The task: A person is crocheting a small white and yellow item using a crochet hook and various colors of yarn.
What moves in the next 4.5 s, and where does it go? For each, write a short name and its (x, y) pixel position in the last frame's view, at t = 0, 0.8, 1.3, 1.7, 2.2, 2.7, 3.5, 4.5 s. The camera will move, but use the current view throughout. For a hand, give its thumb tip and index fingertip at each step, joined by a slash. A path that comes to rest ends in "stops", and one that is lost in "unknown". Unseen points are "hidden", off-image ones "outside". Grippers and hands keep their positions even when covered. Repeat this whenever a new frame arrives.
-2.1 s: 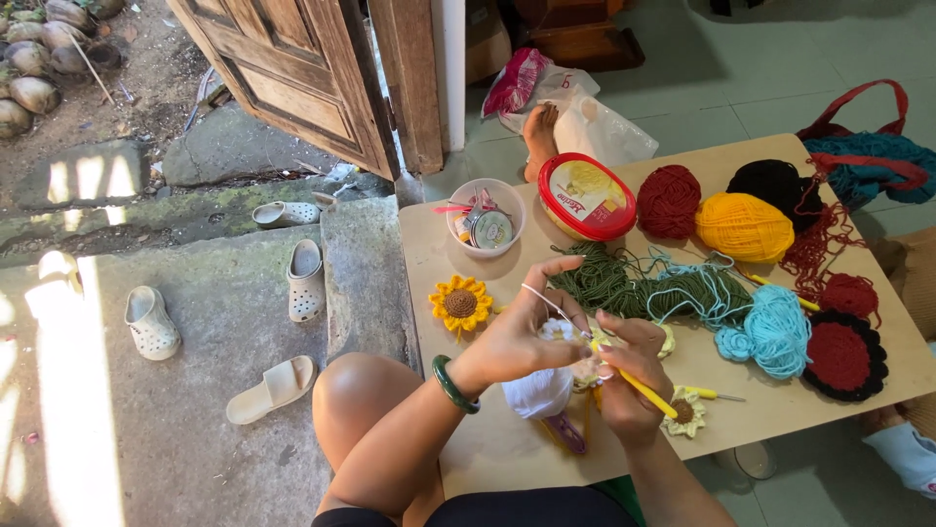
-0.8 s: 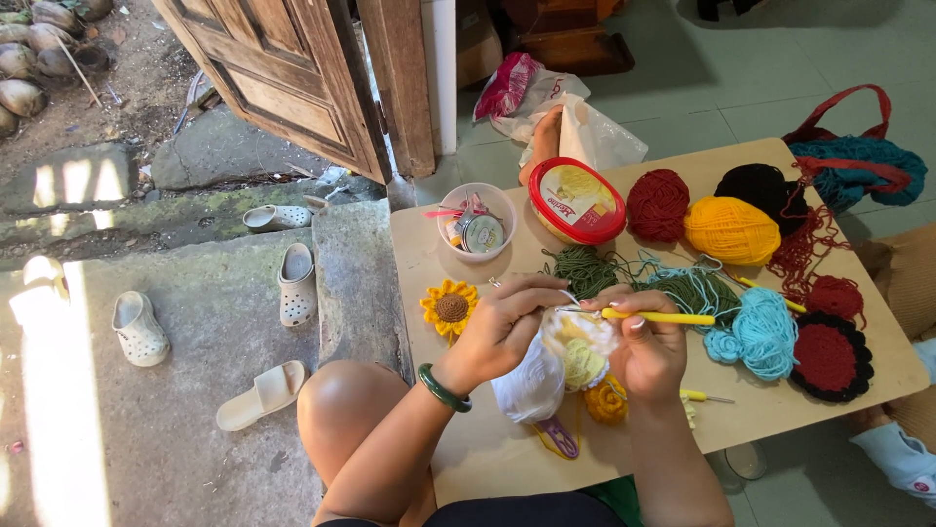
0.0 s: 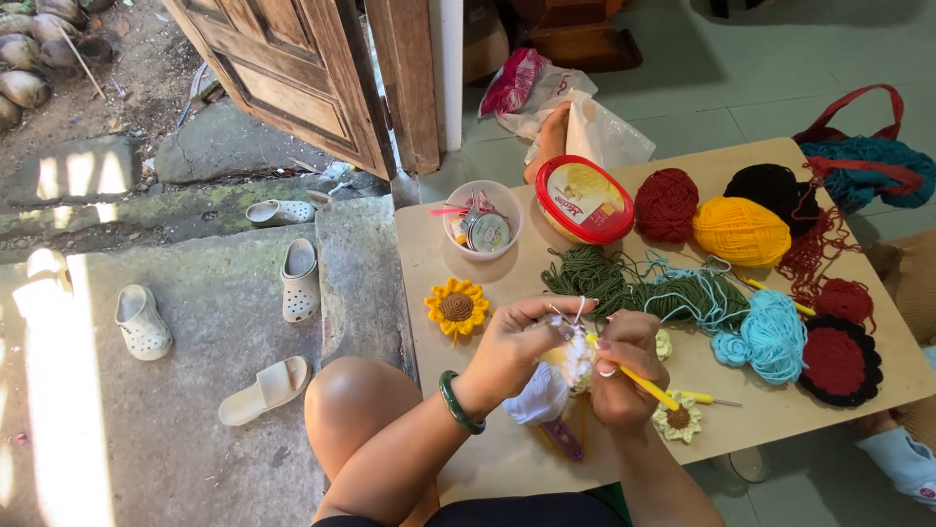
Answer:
yellow-handled crochet hook: (633, 376) (628, 400) (637, 401) (636, 390) (630, 373) (630, 378) (623, 369) (627, 370)
white and yellow crochet piece: (572, 353) (566, 354) (575, 370) (580, 375) (578, 371) stops
left hand: (576, 334)/(587, 302) (571, 339)/(587, 312) (577, 360)/(597, 336) (585, 347)/(592, 342) (583, 342)/(590, 337) (583, 344)/(590, 339) (570, 344)/(578, 338) (580, 345)/(583, 340)
right hand: (603, 366)/(594, 345) (604, 376)/(602, 366) (621, 385)/(623, 372) (618, 380)/(623, 355) (613, 368)/(605, 337) (607, 372)/(608, 342) (596, 365)/(601, 340) (617, 364)/(611, 336)

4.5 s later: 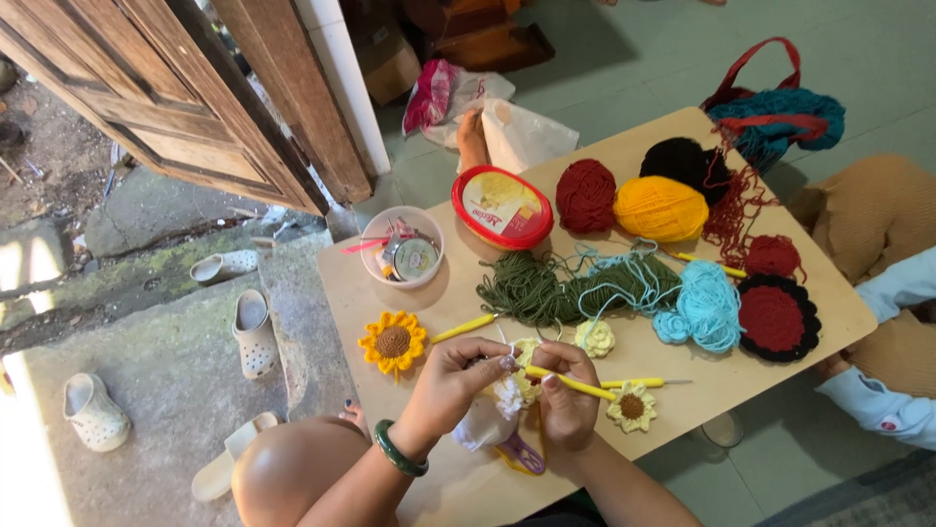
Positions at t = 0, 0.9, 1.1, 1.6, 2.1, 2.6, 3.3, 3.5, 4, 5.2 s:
yellow-handled crochet hook: (562, 381) (537, 394) (542, 393) (548, 382) (542, 396) (563, 387) (580, 396) (581, 398) (580, 378) (595, 399)
white and yellow crochet piece: (509, 391) (485, 400) (489, 400) (494, 383) (500, 378) (508, 380) (497, 386) (495, 386) (496, 390) (506, 391)
left hand: (511, 364)/(514, 358) (487, 371)/(495, 363) (495, 371)/(501, 363) (498, 356)/(503, 346) (500, 351)/(494, 308) (514, 364)/(514, 317) (482, 373)/(506, 323) (487, 368)/(509, 325) (489, 377)/(514, 337) (497, 381)/(520, 337)
right hand: (550, 377)/(543, 347) (517, 400)/(519, 372) (520, 393)/(523, 369) (522, 376)/(527, 366) (524, 380)/(521, 368) (541, 377)/(536, 374) (560, 389)/(552, 386) (558, 392)/(550, 386) (566, 382)/(558, 372) (573, 397)/(572, 392)

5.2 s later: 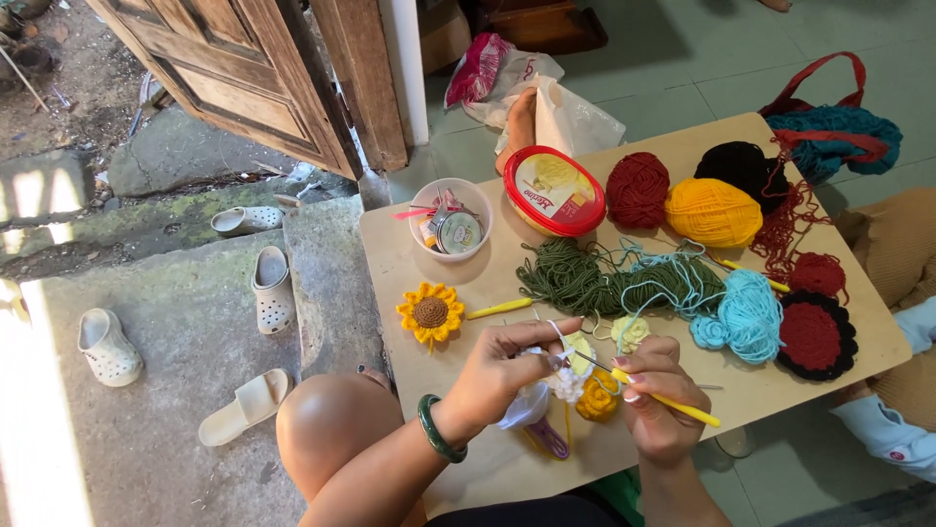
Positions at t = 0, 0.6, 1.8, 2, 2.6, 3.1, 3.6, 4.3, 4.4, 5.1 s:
yellow-handled crochet hook: (652, 394) (609, 397) (650, 390) (659, 392) (641, 365) (636, 352) (630, 354) (636, 358) (635, 357) (642, 342)
white and yellow crochet piece: (560, 375) (566, 356) (566, 384) (566, 381) (565, 372) (571, 359) (571, 355) (571, 360) (572, 358) (564, 363)
left hand: (553, 364)/(579, 325) (566, 351)/(568, 294) (567, 366)/(576, 362) (567, 365)/(580, 315) (566, 362)/(579, 309) (566, 356)/(564, 290) (571, 357)/(559, 290) (574, 358)/(550, 284) (573, 355)/(547, 280) (565, 360)/(541, 273)
right hand: (629, 389)/(629, 384) (598, 378)/(586, 375) (618, 380)/(621, 374) (627, 384)/(630, 377) (621, 366)/(619, 356) (627, 353)/(618, 345) (609, 344)/(599, 342) (618, 351)/(608, 344) (619, 349)/(611, 345) (619, 344)/(616, 337)

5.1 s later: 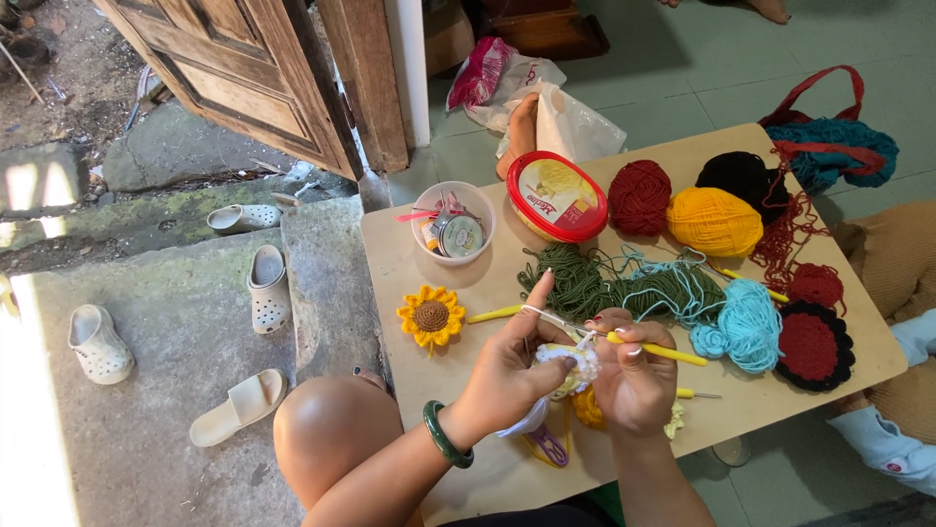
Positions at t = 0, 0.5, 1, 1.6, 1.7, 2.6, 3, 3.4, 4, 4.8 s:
yellow-handled crochet hook: (648, 347) (664, 365) (660, 373) (644, 401) (640, 398) (625, 410) (617, 419) (622, 411) (658, 401) (655, 383)
white and yellow crochet piece: (569, 366) (554, 357) (552, 348) (549, 335) (554, 327) (549, 329) (556, 345) (571, 363) (564, 370) (556, 381)
left hand: (570, 363)/(546, 275) (556, 356)/(568, 317) (552, 351)/(550, 282) (546, 344)/(547, 287) (544, 343)/(550, 288) (542, 342)/(541, 277) (557, 344)/(549, 337) (568, 355)/(543, 280) (559, 372)/(551, 271) (577, 378)/(574, 284)
right hand: (625, 348)/(622, 341) (625, 356)/(615, 354) (620, 358)/(610, 350) (601, 372)/(599, 355) (602, 370)/(599, 357) (596, 377)/(592, 369) (597, 384)/(586, 380) (604, 381)/(596, 382) (641, 406)/(618, 389) (637, 384)/(624, 380)

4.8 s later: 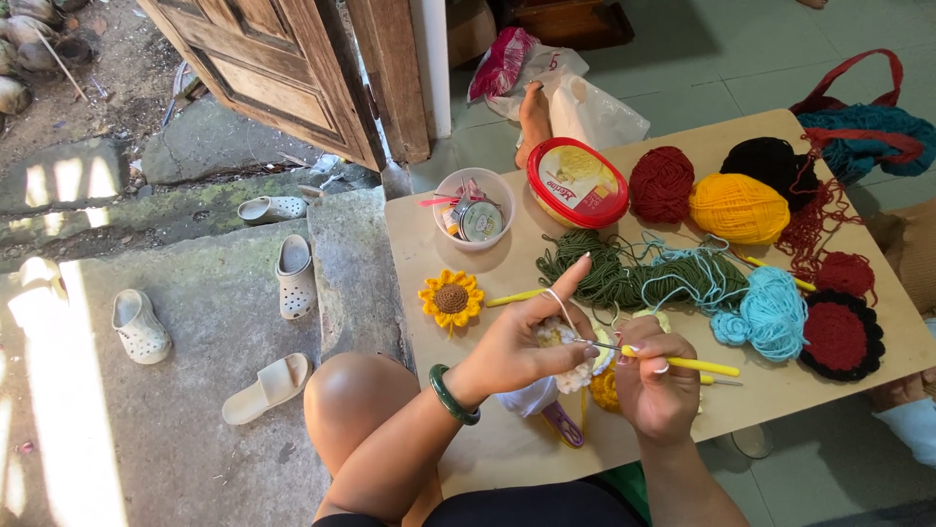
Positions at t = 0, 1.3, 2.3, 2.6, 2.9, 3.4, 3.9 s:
yellow-handled crochet hook: (668, 360) (667, 364) (636, 391) (627, 389) (656, 374) (678, 383) (613, 390)
white and yellow crochet piece: (570, 356) (541, 373) (577, 356) (585, 355) (589, 360) (571, 371) (577, 359)
left hand: (591, 354)/(590, 263) (549, 374)/(600, 278) (585, 347)/(578, 252) (590, 356)/(586, 267) (582, 345)/(571, 253) (568, 353)/(597, 275) (587, 345)/(590, 345)
right hand: (651, 361)/(638, 357) (635, 367)/(618, 369) (613, 376)/(609, 365) (612, 371)/(608, 367) (634, 373)/(630, 360) (665, 386)/(649, 371) (605, 366)/(591, 361)

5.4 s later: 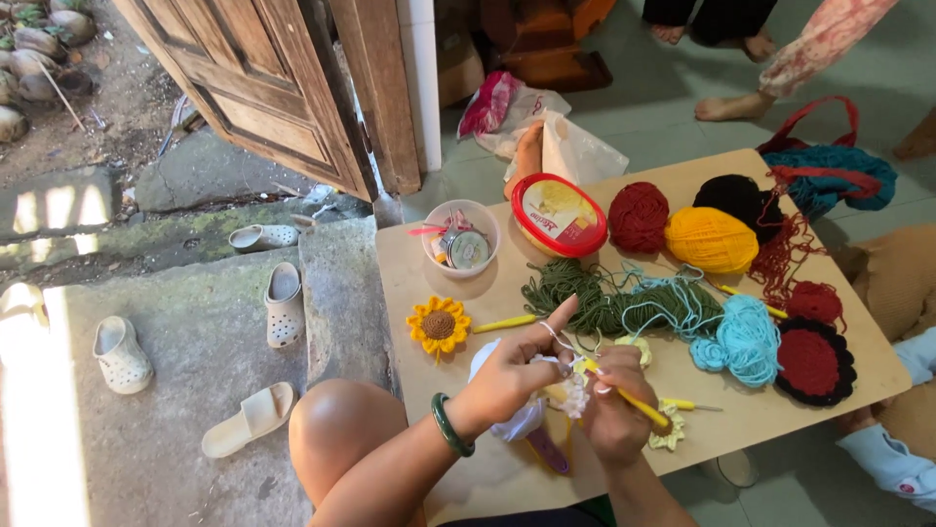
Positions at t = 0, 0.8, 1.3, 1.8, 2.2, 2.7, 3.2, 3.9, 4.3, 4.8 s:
yellow-handled crochet hook: (619, 389) (630, 378) (614, 348) (619, 342) (613, 346) (613, 338) (618, 339) (627, 336) (626, 335) (635, 366)
white and yellow crochet piece: (567, 386) (562, 377) (560, 350) (560, 357) (559, 354) (561, 353) (565, 356) (564, 351) (557, 354) (536, 341)
left hand: (562, 371)/(562, 369) (561, 362)/(577, 354) (561, 367)/(571, 331) (554, 356)/(556, 323) (554, 351)/(547, 339) (560, 349)/(541, 286) (564, 353)/(547, 288) (566, 348)/(534, 266) (558, 343)/(556, 320) (536, 341)/(538, 289)
right hand: (600, 384)/(596, 381) (602, 373)/(602, 356) (599, 344)/(593, 339) (608, 343)/(602, 338) (603, 343)/(597, 337) (605, 338)/(601, 331) (613, 339)/(605, 331) (621, 338)/(618, 330) (617, 337)/(611, 329) (609, 364)/(596, 359)

